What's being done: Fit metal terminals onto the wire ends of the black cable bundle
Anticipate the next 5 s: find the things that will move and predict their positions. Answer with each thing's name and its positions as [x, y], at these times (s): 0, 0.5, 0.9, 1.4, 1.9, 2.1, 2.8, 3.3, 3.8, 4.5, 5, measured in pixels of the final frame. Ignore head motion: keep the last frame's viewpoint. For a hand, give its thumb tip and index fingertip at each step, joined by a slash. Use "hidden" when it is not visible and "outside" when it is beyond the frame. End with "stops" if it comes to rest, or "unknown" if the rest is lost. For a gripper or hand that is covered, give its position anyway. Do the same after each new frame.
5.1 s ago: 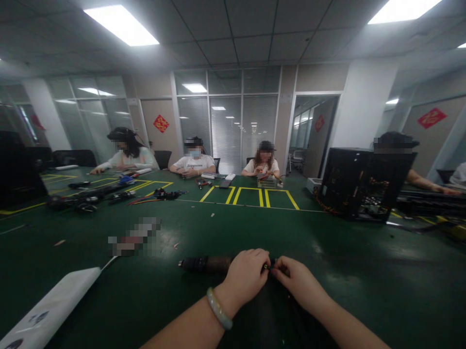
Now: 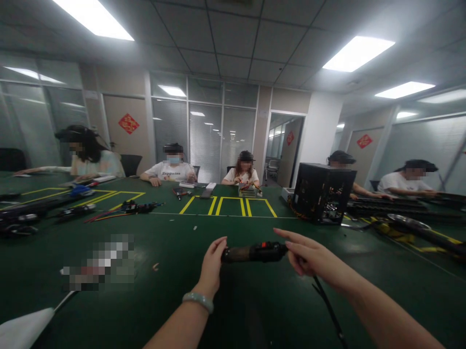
black cylindrical electric screwdriver with cable: [253, 253] [236, 261] [233, 262] [229, 266] [229, 264] [230, 266] [228, 273] [224, 279] [215, 267] [216, 271] [221, 274]
left hand: [225, 241]/[226, 239] [204, 238]/[202, 233] unknown
right hand: [287, 242]/[277, 232] [269, 267]/[266, 265] [267, 268]/[267, 265] [282, 296]/[289, 296] [293, 307]/[296, 306] [288, 309]/[286, 310] [282, 257]/[282, 264] [291, 254]/[289, 257] [272, 284]/[272, 286] [274, 276]/[273, 268] [278, 296]/[282, 287]

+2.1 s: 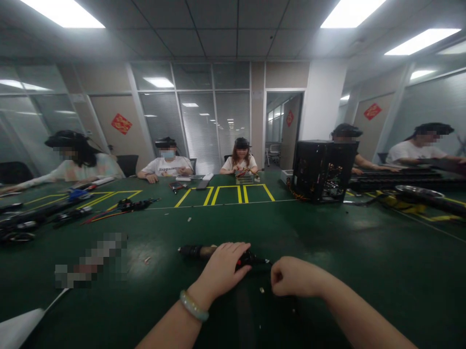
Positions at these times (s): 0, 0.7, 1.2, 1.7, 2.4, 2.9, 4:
black cylindrical electric screwdriver with cable: [217, 254] [214, 262] [210, 268] [203, 257] [204, 260] [208, 263] [206, 268]
left hand: [250, 268]/[253, 245] [249, 272]/[255, 252] [245, 282]/[253, 265] [237, 260]/[242, 244] [240, 267]/[247, 255] [246, 274]/[254, 257] [249, 270]/[252, 262]
right hand: [277, 293]/[276, 293] [270, 242]/[272, 247] [280, 237]/[279, 240] [261, 268]/[262, 270] [266, 260]/[266, 252] [268, 280]/[273, 271] [260, 268]/[260, 268]

